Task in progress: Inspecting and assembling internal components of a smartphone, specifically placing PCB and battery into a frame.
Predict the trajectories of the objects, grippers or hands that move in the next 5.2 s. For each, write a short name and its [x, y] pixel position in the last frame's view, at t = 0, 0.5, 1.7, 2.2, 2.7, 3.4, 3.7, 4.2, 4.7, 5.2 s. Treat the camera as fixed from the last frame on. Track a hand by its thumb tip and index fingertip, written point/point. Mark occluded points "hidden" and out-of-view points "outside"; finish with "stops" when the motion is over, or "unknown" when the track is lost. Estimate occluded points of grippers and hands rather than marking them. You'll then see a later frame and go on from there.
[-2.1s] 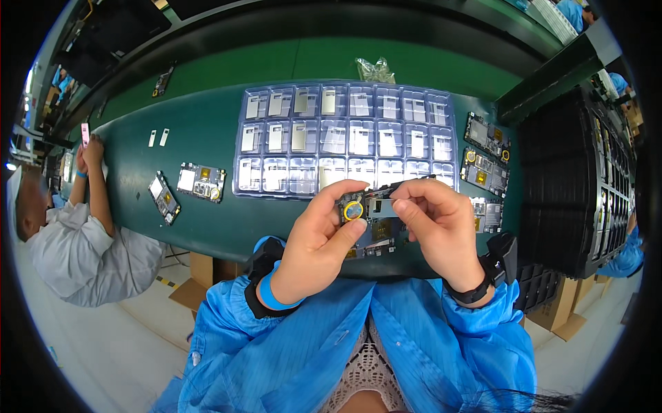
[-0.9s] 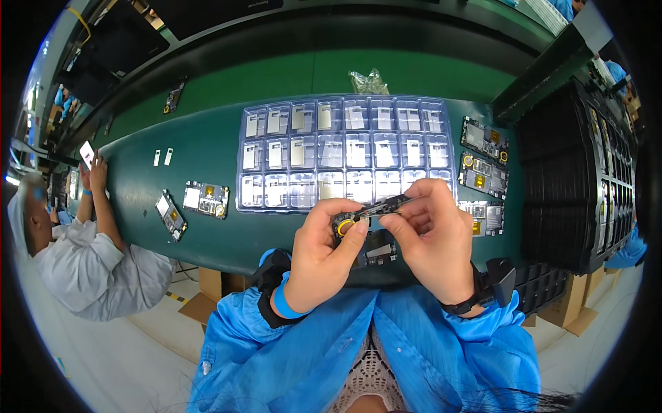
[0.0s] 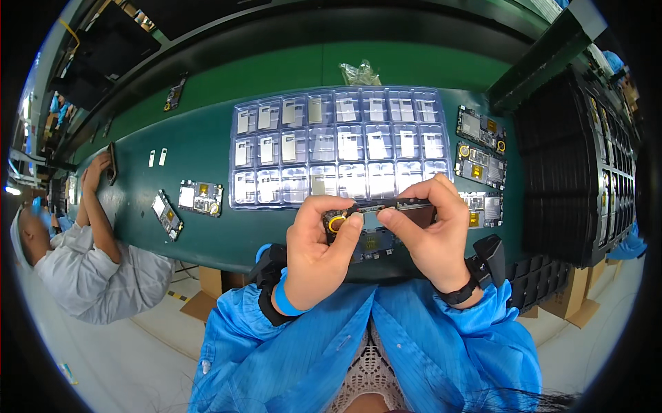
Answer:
circuit board with yellow ring: [175, 93] [175, 93] hidden [193, 75] [198, 64] [94, 159] [217, 226] [314, 222] [327, 220] [331, 221]
small metal shield cover: [370, 220] [397, 209] hidden hidden hidden hidden hidden hidden hidden hidden
small metal shield cover: hidden hidden hidden hidden hidden hidden [366, 152] [387, 210] [376, 212] [375, 211]
left hand: [356, 220]/[347, 204] [380, 215]/[373, 191] [199, 88]/[200, 80] [208, 90]/[194, 92] [207, 79]/[185, 72] [88, 223]/[88, 194] [200, 236]/[197, 207] [334, 218]/[333, 188] [350, 223]/[354, 192] [353, 225]/[357, 195]
right hand: [386, 213]/[401, 199] [412, 216]/[427, 194] [617, 201]/[615, 203] unknown

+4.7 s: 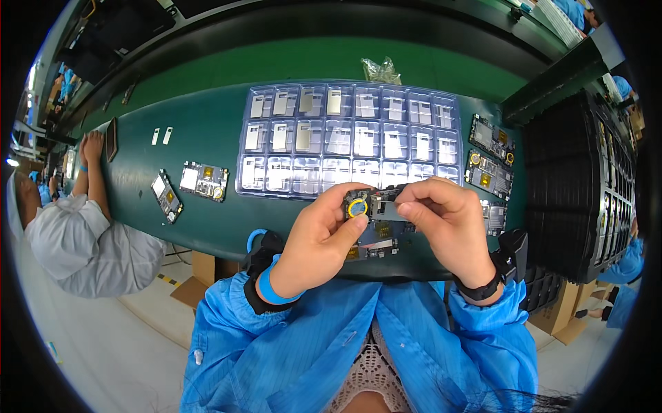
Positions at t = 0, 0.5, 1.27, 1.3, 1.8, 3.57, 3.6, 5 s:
circuit board with yellow ring: [387, 212] [388, 213] [392, 204] [394, 203] [398, 209] [628, 224] [626, 225] hidden
circuit board with yellow ring: [372, 250] [372, 250] [372, 250] [372, 250] [372, 250] [361, 236] [362, 238] [382, 202]
left hand: [365, 219]/[372, 188] [368, 221]/[374, 192] [376, 214]/[373, 195] [376, 214]/[372, 196] [376, 215]/[372, 198] [337, 249]/[341, 216] [337, 253]/[343, 219] [365, 234]/[331, 156]
right hand: [403, 209]/[402, 201] [405, 208]/[404, 201] [404, 207]/[408, 201] [404, 207]/[409, 201] [411, 204]/[428, 183] [630, 232]/[633, 235] [629, 232]/[632, 237] [423, 194]/[417, 182]

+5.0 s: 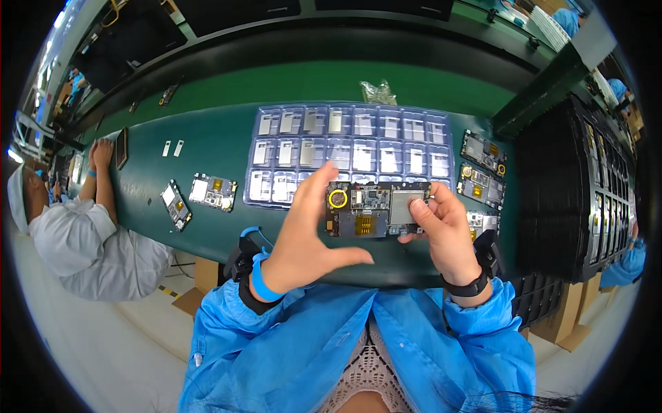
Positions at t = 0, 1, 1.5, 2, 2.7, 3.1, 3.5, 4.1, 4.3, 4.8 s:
circuit board with yellow ring: [378, 210] [196, 183] [332, 202] [383, 210] [385, 211] [383, 209] [386, 205] [391, 218] [395, 215] [432, 216]
small metal shield cover: hidden hidden [376, 190] [383, 206] [385, 207] [382, 209] [380, 212] [386, 216] [389, 212] [427, 214]
left hand: [362, 237]/[332, 168] [182, 213]/[168, 198] [305, 218]/[298, 180] [364, 226]/[362, 186] [368, 225]/[365, 188] [368, 218]/[361, 196] [368, 213]/[361, 198] [374, 215]/[366, 201] [375, 213]/[368, 194] [407, 216]/[402, 186]
right hand: [415, 201]/[409, 191] [284, 192]/[289, 176] [386, 185]/[379, 166] [397, 206]/[397, 195] [398, 204]/[403, 196] [397, 205]/[411, 195] [396, 209]/[411, 207] [400, 209]/[414, 199] [404, 209]/[418, 196] [452, 217]/[461, 198]

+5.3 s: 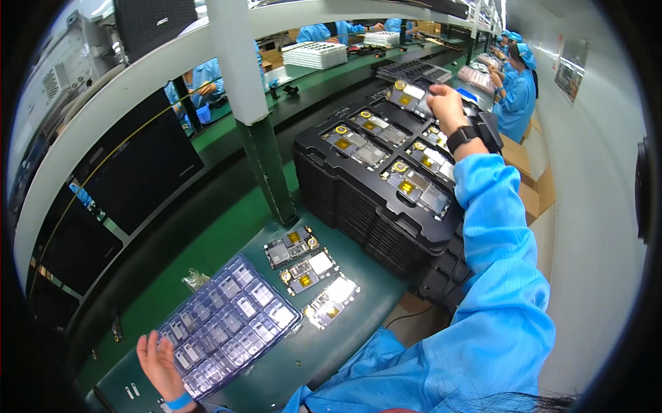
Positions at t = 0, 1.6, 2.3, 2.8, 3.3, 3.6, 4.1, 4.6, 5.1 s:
circuit board with yellow ring: [116, 326] [112, 311] hidden [210, 385] [233, 372] stops
small metal shield cover: hidden hidden [191, 350] [206, 332] [234, 367] stops
left hand: [149, 341]/[144, 335] [116, 313]/[110, 313] unknown

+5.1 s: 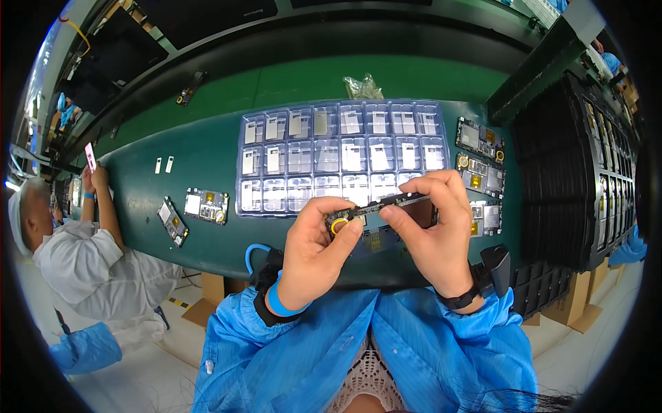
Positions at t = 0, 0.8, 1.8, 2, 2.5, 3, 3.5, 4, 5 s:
circuit board with yellow ring: [380, 220] [384, 223] [384, 197] [387, 207] [389, 210] [390, 207] [389, 208] [389, 209] [392, 220]
small metal shield cover: [373, 220] [381, 217] [381, 204] [385, 208] [386, 209] [385, 213] stops
left hand: [358, 225]/[351, 207] [362, 214]/[357, 202] [366, 208]/[355, 195] [371, 215]/[361, 194] [374, 224]/[367, 198] [370, 220]/[362, 203] stops
right hand: [391, 210]/[408, 190] [398, 207]/[410, 192] [397, 209]/[408, 199] [397, 202]/[403, 190] [400, 204]/[405, 194] [402, 206]/[410, 199] [402, 207]/[413, 203] [400, 207]/[415, 204] [403, 216]/[412, 191]

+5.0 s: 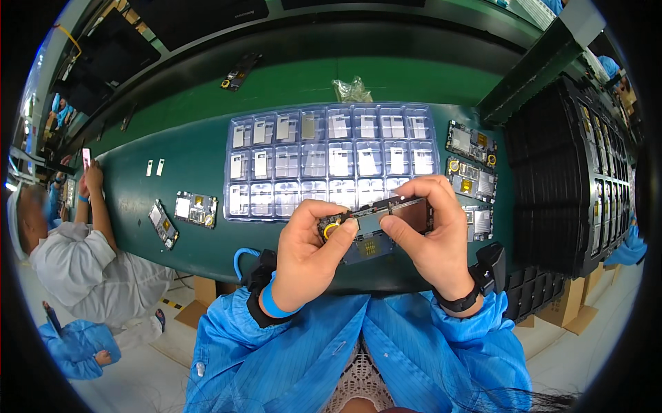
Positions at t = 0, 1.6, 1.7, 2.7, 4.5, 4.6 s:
circuit board with yellow ring: [376, 227] [375, 228] [375, 228] [365, 233] [626, 158] [622, 159]
circuit board with yellow ring: [239, 72] [239, 72] [239, 72] [239, 72] [324, 55] [320, 55]
left hand: [351, 227]/[344, 213] [353, 218]/[355, 206] [353, 218]/[355, 206] [345, 229]/[341, 218] [311, 70]/[303, 62] [306, 68]/[299, 60]
right hand: [389, 222]/[397, 197] [390, 207]/[397, 196] [392, 205]/[397, 195] [377, 223]/[390, 210] [632, 180]/[635, 171] [630, 175]/[632, 168]

